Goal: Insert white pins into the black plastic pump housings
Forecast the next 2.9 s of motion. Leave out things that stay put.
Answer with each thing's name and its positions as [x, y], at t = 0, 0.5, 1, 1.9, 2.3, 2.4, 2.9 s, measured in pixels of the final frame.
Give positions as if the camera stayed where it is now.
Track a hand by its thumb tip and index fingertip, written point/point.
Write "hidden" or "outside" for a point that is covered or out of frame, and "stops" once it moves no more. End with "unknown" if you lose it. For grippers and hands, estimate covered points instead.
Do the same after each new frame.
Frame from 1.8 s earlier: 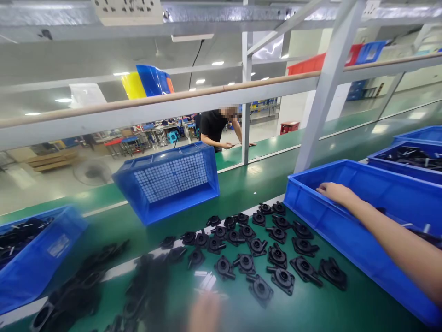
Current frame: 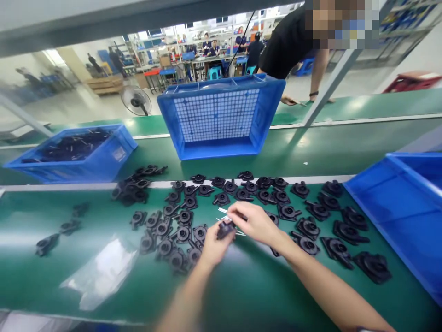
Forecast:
black plastic pump housing: [225, 229] [201, 210] [205, 212] [229, 231] [232, 234] [232, 234] [231, 230]
left hand: [234, 230]/[234, 231] [203, 215]/[204, 204] [202, 212]/[209, 207] [225, 218]/[239, 222] [227, 220]/[240, 224] [226, 219]/[239, 223] [234, 222]/[241, 224]
right hand: [231, 212]/[231, 216] [230, 207]/[229, 208] [233, 209]/[227, 205] [251, 232]/[246, 230] [246, 234]/[243, 232] [245, 234]/[242, 232] [247, 233]/[241, 236]

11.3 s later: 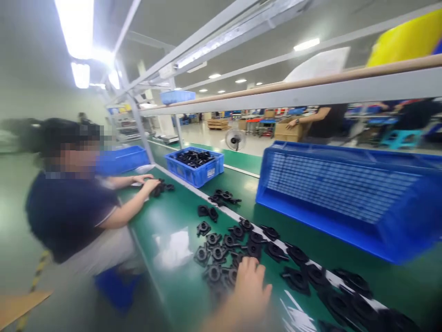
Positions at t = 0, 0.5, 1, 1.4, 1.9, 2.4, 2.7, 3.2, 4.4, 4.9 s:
black plastic pump housing: hidden hidden hidden [251, 299] [251, 299] [251, 298] [255, 291] [254, 265] [287, 320] outside
left hand: [270, 287]/[265, 273] [269, 288]/[261, 279] [264, 278]/[263, 272] [247, 255]/[246, 250] [254, 268]/[254, 250] [258, 304]/[255, 290] [262, 289]/[257, 286] [254, 257]/[253, 266] [291, 301]/[298, 324] [299, 312]/outside

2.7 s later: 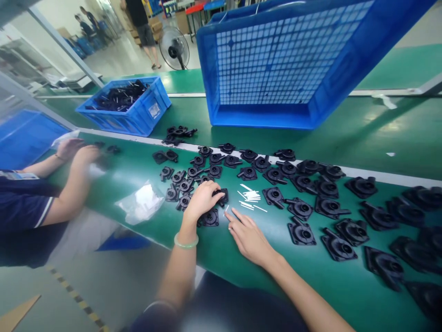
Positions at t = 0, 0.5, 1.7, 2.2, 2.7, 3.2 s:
black plastic pump housing: [220, 196] [215, 180] [242, 203] [251, 209] [250, 211] [216, 185]
white pin: hidden hidden [266, 210] [261, 215] [260, 213] [224, 187]
left hand: [224, 193]/[221, 192] [211, 175]/[214, 181] [243, 191]/[249, 202] [249, 195]/[255, 210] [251, 198]/[257, 211] [208, 177]/[221, 180]
right hand: [234, 230]/[229, 231] [223, 223]/[217, 221] [284, 209]/[278, 204] [265, 221]/[260, 215] [267, 218]/[259, 213] [235, 235]/[236, 217]

